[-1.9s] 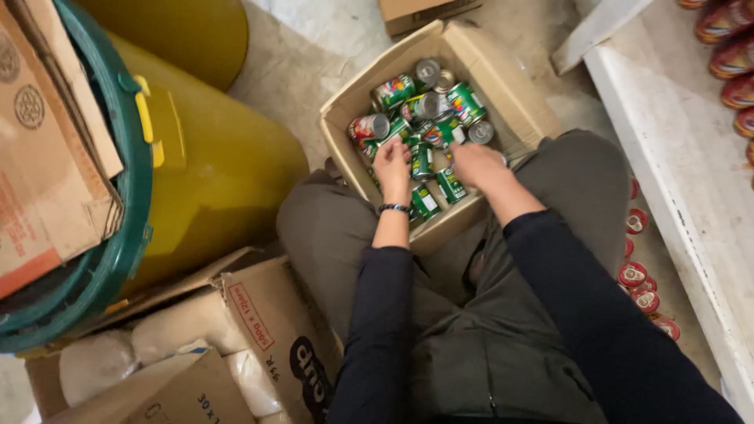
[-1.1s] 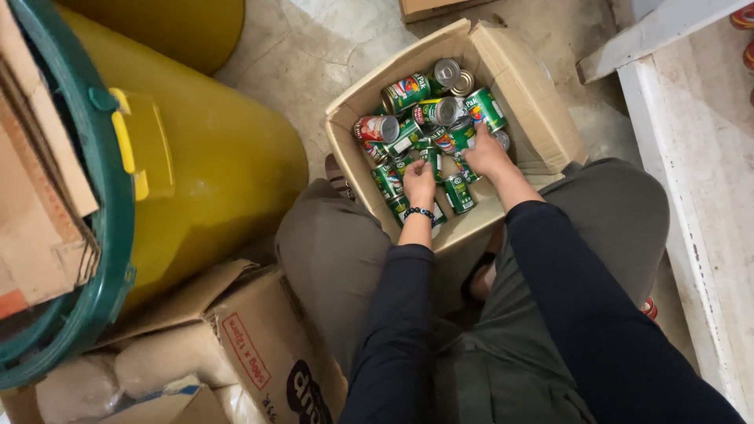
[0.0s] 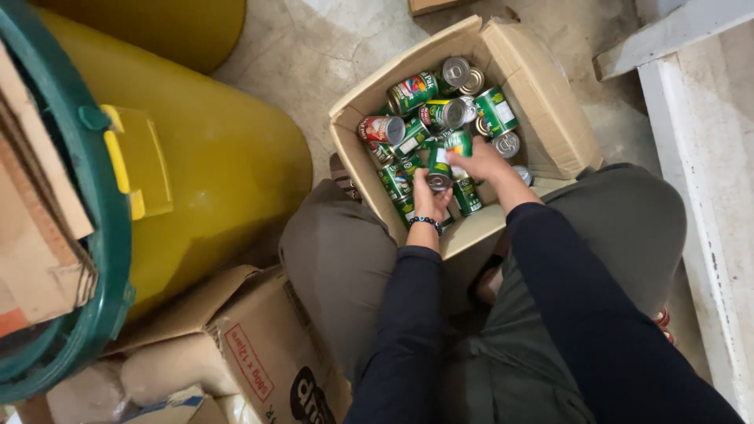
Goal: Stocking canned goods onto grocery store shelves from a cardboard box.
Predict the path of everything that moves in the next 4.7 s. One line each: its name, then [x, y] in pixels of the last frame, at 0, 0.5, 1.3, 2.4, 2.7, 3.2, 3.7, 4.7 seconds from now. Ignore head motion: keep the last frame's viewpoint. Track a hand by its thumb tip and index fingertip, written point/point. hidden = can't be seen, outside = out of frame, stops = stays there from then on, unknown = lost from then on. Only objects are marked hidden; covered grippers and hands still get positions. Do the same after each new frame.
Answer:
green Uni-Pak sardine can: [438, 167] [453, 135] [477, 178] outside outside outside outside hidden
green Uni-Pak sardine can: [457, 146] [502, 110] [523, 175] outside outside outside outside hidden
left hand: [426, 168]/[436, 175] [435, 159]/[468, 146] [468, 181]/[513, 182] outside outside outside outside outside
right hand: [448, 158]/[470, 146] [529, 112]/[501, 111] [565, 195]/[548, 181] outside outside outside outside unknown

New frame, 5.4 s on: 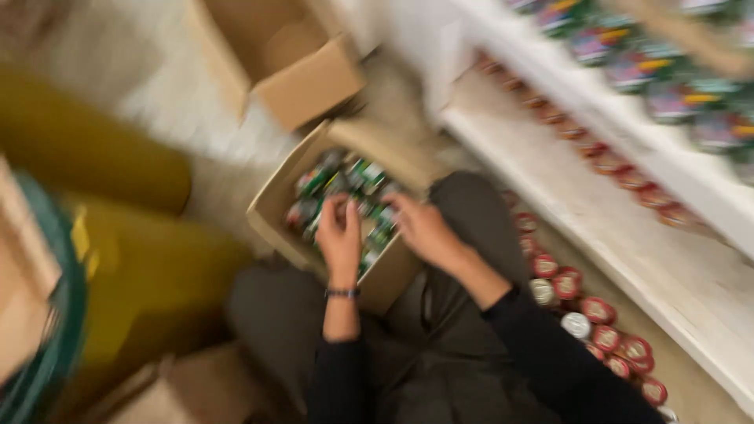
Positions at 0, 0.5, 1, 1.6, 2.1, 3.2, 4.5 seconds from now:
green Uni-Pak sardine can: hidden [360, 255] [365, 252] [363, 247] [363, 244] [325, 195] outside
green Uni-Pak sardine can: hidden [376, 237] [384, 244] [381, 238] [378, 234] [380, 182] outside
left hand: [352, 205]/[347, 201] [328, 223]/[329, 222] [358, 242]/[356, 243] [370, 246]/[359, 250] [370, 243]/[354, 249] [327, 206]/[330, 191] outside
right hand: [392, 216]/[385, 198] [364, 216]/[355, 209] [370, 232]/[359, 230] [372, 232]/[368, 229] [384, 227]/[384, 223] [407, 178]/[376, 183] outside

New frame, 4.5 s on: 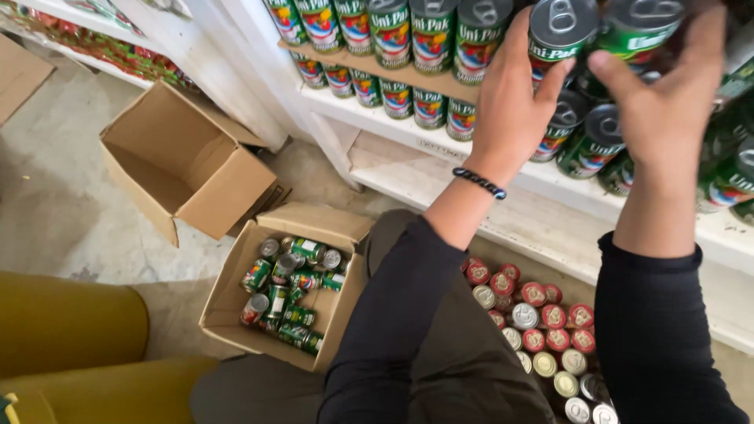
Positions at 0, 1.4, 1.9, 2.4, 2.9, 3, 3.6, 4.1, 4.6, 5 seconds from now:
green Uni-Pak sardine can: [558, 41] hidden [576, 10] [570, 12] [561, 16] [561, 16] hidden hidden hidden hidden
green Uni-Pak sardine can: [636, 35] [614, 29] [622, 27] [615, 30] [597, 38] [597, 38] hidden hidden hidden hidden
green can with yellow stripe: [290, 265] [290, 265] [290, 265] [290, 265] [290, 265] [290, 265] [290, 265] [290, 265] [233, 279] [220, 298]
right hand: [602, 77]/[656, 14] [584, 67]/[655, 15] [581, 69]/[660, 5] [572, 66]/outside [597, 116]/[649, 79] [542, 164]/[565, 147] [290, 284]/[283, 272] [284, 297]/[277, 286] [248, 278]/[234, 260] [257, 288]/[250, 273]

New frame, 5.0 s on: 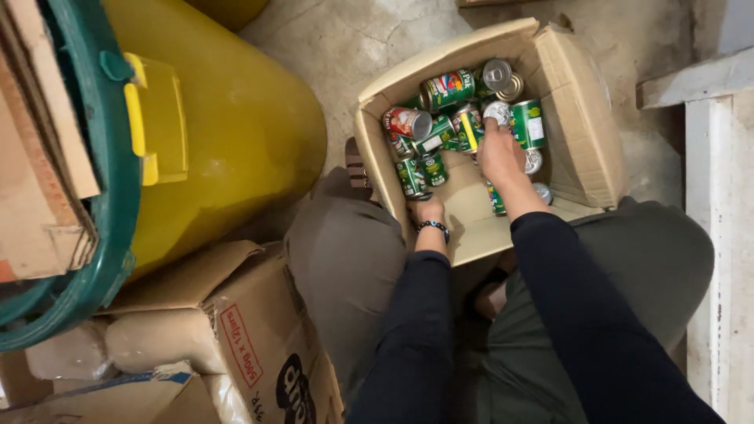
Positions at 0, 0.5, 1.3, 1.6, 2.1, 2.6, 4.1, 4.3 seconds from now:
green Uni-Pak sardine can: hidden [444, 209] [473, 200] [476, 188] [545, 248] [604, 315] outside outside
green Uni-Pak sardine can: [528, 124] [528, 124] [513, 144] [521, 143] [585, 225] [610, 276] outside outside
left hand: [445, 190]/[430, 187] [459, 219]/[431, 208] [470, 198]/[464, 195] [463, 183]/[491, 192] [511, 235]/[565, 232] [625, 324]/[638, 299] outside outside
right hand: [476, 148]/[488, 122] [455, 162]/[469, 108] [499, 172]/[537, 127] [515, 172]/[532, 152] [656, 287]/[605, 254] [675, 380]/[695, 335] outside outside

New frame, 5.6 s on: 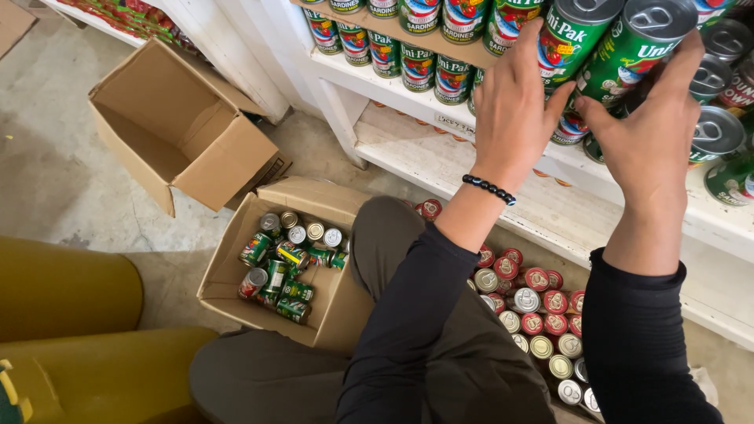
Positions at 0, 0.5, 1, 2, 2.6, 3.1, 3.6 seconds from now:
green Uni-Pak sardine can: [571, 41] [572, 45] [539, 35] stops
green Uni-Pak sardine can: [634, 49] [638, 52] [594, 77] hidden hidden hidden hidden
green Uni-Pak sardine can: hidden hidden hidden [306, 309] [306, 309] [302, 302] [290, 278]
left hand: [571, 82]/[535, 19] [570, 86]/[532, 25] [343, 198]/[309, 181] [284, 329]/[281, 329] [256, 326]/[264, 327] [253, 315]/[264, 314] [256, 311]/[261, 306]
right hand: [586, 110]/[679, 35] [595, 117]/[689, 35] [630, 144]/[626, 134] [280, 303]/[276, 302] [272, 319]/[265, 303] [263, 316]/[274, 295] [252, 281]/[258, 285]

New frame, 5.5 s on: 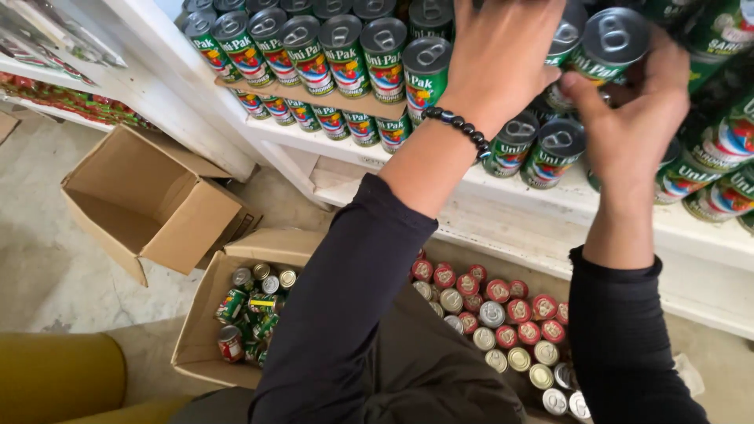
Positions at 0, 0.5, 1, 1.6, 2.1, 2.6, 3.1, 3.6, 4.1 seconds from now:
green Uni-Pak sardine can: [603, 53] [581, 59] [580, 56] [579, 54] [576, 49] hidden hidden hidden hidden
right hand: [576, 95]/[630, 34] [559, 94]/[626, 31] [549, 102]/[613, 53] [553, 103]/[611, 62] [568, 110]/[634, 59] [378, 262]/[381, 242] [259, 322]/[254, 315] [296, 297]/[298, 293] [320, 309]/[324, 303]

